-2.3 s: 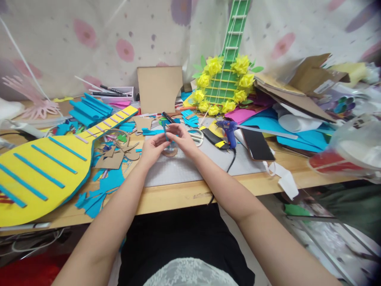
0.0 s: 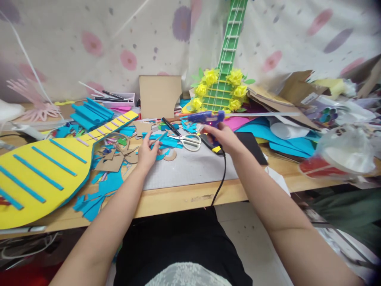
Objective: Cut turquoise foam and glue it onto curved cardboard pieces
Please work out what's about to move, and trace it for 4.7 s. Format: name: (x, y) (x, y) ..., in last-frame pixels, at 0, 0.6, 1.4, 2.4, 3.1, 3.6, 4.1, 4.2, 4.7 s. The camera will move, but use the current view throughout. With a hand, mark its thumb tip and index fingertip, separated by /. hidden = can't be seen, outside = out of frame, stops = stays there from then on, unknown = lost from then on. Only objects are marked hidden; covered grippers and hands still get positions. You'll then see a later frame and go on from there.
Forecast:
blue hot glue gun: (208, 118) (173, 133) (172, 133) (176, 131) (181, 129) (180, 129) (184, 128) stops
right hand: (204, 126)/(204, 131) (168, 139)/(175, 142) (167, 140)/(173, 143) (172, 137)/(178, 140) (177, 135)/(182, 138) (176, 136)/(181, 139) (180, 133)/(185, 136) (179, 134)/(184, 137) (182, 132)/(187, 136)

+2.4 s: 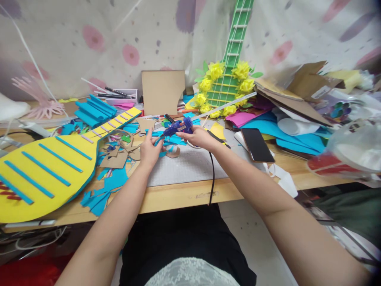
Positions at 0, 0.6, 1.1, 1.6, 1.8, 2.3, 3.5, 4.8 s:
curved cardboard piece covered in turquoise foam: (158, 140) (159, 139) (160, 138) (160, 139) (160, 139) (161, 137) hidden (163, 149)
blue hot glue gun: (180, 127) (185, 125) (184, 125) (188, 124) (188, 124) (190, 123) (195, 121) (229, 130)
right hand: (176, 134)/(182, 137) (181, 131)/(186, 135) (179, 132)/(185, 136) (184, 129)/(189, 133) (183, 130)/(187, 133) (186, 129)/(191, 132) (190, 126)/(195, 131) (187, 137)/(194, 132)

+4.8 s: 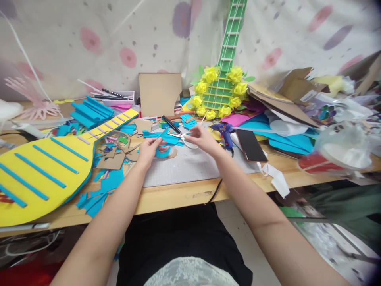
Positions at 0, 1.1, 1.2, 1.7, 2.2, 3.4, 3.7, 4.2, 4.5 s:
left hand: (164, 137)/(163, 139) (163, 139)/(162, 141) (162, 138)/(161, 141) (163, 140)/(162, 144) (161, 139)/(162, 144) (161, 141)/(163, 142) (160, 140)/(162, 141) (158, 140)/(159, 142) (157, 140)/(159, 141)
right hand: (184, 138)/(190, 133) (166, 127)/(171, 126) (164, 131)/(171, 127) (160, 137)/(168, 132) (160, 138)/(167, 133) (164, 135)/(170, 131) (162, 137)/(168, 131) (164, 133)/(171, 129) (166, 131)/(172, 128)

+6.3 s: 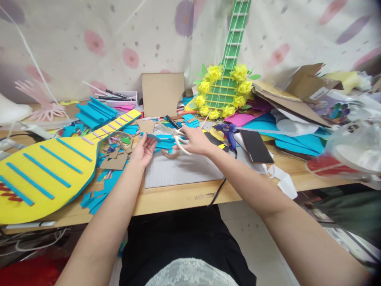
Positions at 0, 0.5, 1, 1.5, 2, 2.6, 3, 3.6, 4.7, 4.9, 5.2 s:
white-handled scissors: (177, 139) (169, 143) (168, 143) (170, 141) (171, 142) (184, 134) (188, 140) (197, 136) stops
left hand: (145, 134)/(147, 135) (145, 134)/(147, 134) (145, 135)/(148, 132) (147, 135)/(148, 131) (147, 134)/(148, 133) (152, 134)/(153, 133) (159, 138)/(159, 133) (163, 139)/(162, 138) (161, 137)/(159, 139) (157, 133)/(157, 137) (163, 140)/(160, 135)
right hand: (176, 146)/(181, 135) (166, 153)/(173, 141) (167, 152)/(175, 142) (170, 151)/(176, 140) (173, 148)/(177, 140) (186, 139)/(192, 135) (189, 142)/(192, 135) (167, 146)/(167, 136) (164, 144)/(164, 136) (165, 148)/(164, 137) (165, 148)/(163, 137)

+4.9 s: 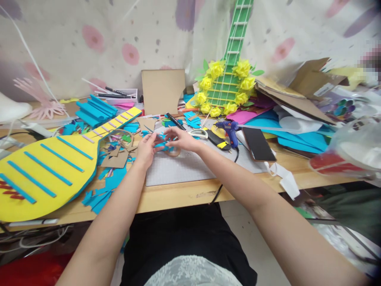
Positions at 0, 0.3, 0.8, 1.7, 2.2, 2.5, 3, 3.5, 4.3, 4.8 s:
white-handled scissors: (198, 133) (198, 133) (198, 133) (188, 136) (183, 135) (187, 135) (186, 130) (169, 143) (171, 143) (188, 131)
left hand: (158, 131)/(158, 135) (164, 138)/(161, 133) (164, 138)/(160, 135) (161, 136)/(156, 138) (162, 138)/(155, 137) (161, 138)/(154, 136) (156, 136)/(151, 136) (155, 136)/(151, 133) (157, 139)/(153, 135) (158, 135)/(150, 133)
right hand: (166, 146)/(165, 135) (166, 146)/(164, 135) (166, 147)/(164, 136) (195, 144)/(195, 142) (184, 137)/(182, 136) (194, 140)/(193, 134) (188, 137)/(190, 130) (167, 149)/(172, 138) (168, 151)/(177, 141) (192, 136)/(196, 134)

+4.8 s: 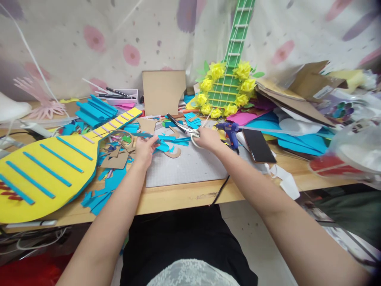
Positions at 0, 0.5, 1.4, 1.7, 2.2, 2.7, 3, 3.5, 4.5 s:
curved cardboard piece covered in turquoise foam: (151, 137) (161, 134) (162, 141) (160, 141) (162, 138) (162, 138) (163, 137) (164, 136) (165, 141)
white-handled scissors: (188, 132) (201, 138) stops
left hand: (158, 135)/(150, 134) (166, 146)/(165, 142) (167, 135)/(163, 135) (165, 135)/(161, 135) (165, 135)/(161, 136) (165, 135)/(162, 136) (166, 135)/(162, 136) (159, 131)/(159, 137) (163, 138)/(158, 136)
right hand: (192, 137)/(197, 135) (177, 137)/(180, 131) (171, 144)/(175, 139) (173, 141)/(176, 136) (173, 143)/(177, 136) (173, 144)/(177, 137) (175, 139)/(177, 140) (176, 137)/(179, 139) (176, 140)/(176, 140)

